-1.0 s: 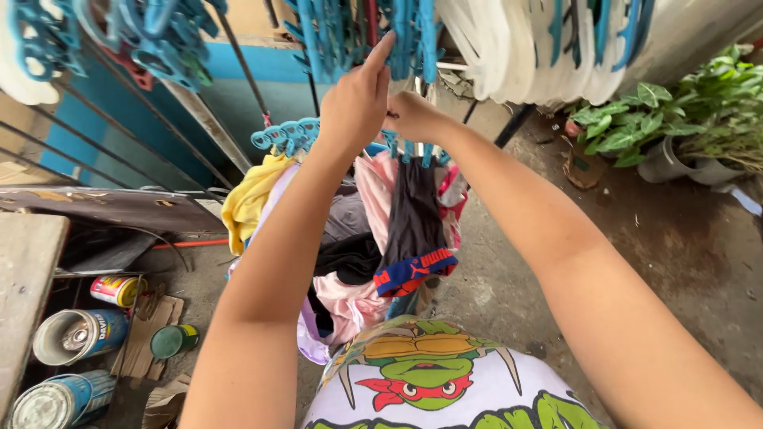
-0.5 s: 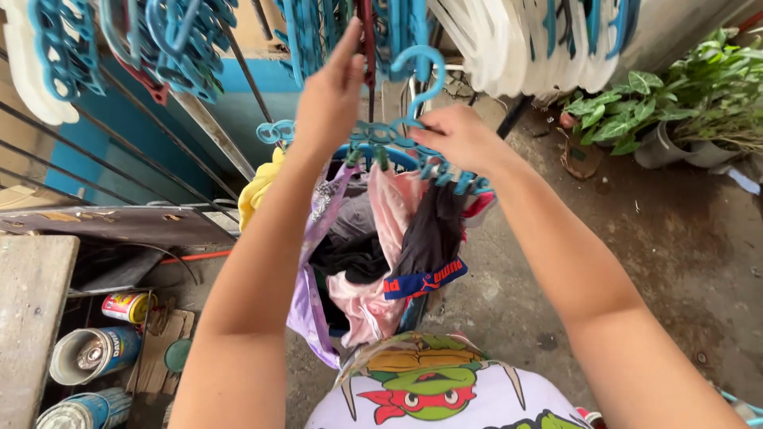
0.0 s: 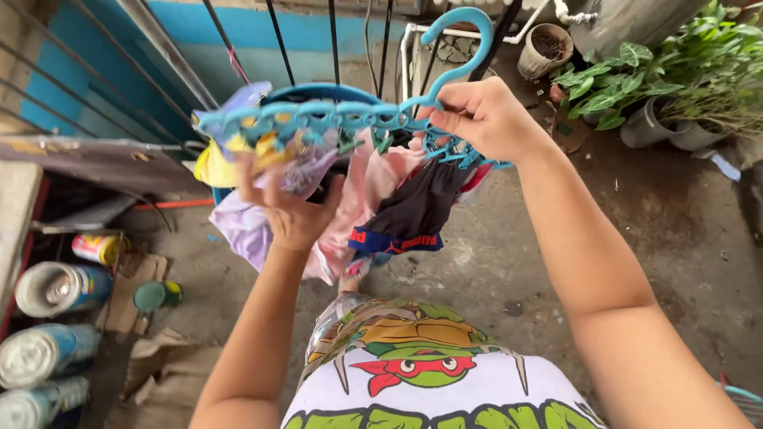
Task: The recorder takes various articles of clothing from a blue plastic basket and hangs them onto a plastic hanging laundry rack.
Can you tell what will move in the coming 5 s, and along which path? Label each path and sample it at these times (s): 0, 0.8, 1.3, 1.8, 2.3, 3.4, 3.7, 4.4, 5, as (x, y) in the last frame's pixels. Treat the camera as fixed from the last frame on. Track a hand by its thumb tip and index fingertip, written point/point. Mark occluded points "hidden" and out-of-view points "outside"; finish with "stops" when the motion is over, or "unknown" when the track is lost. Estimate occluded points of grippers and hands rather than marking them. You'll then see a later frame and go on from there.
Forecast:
blue clip hanger with small garments: (381, 155) (401, 211) (412, 227) (463, 220) (572, 235) outside outside outside outside
left hand: (333, 173)/(278, 164) (323, 249)/(325, 230) (329, 196)/(312, 165) (361, 212)/(357, 188) (412, 205)/(415, 198) (683, 217)/(682, 211) outside outside outside
right hand: (432, 114)/(426, 115) (447, 166)/(436, 160) (447, 195)/(443, 192) (510, 187)/(507, 187) (643, 197)/(629, 191) outside outside outside outside

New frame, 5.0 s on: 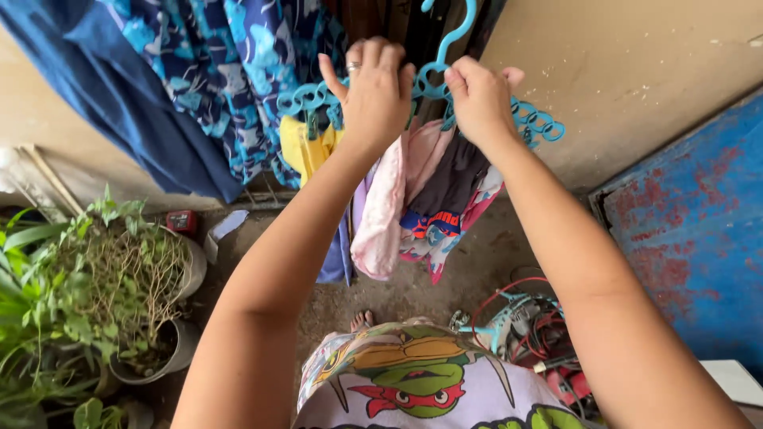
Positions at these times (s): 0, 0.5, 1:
blue clip hanger with small garments: (420, 143) (431, 62) (442, 37)
left hand: (409, 67)/(399, 54) (386, 19)/outside (389, 18)/outside
right hand: (447, 69)/(450, 79) outside outside

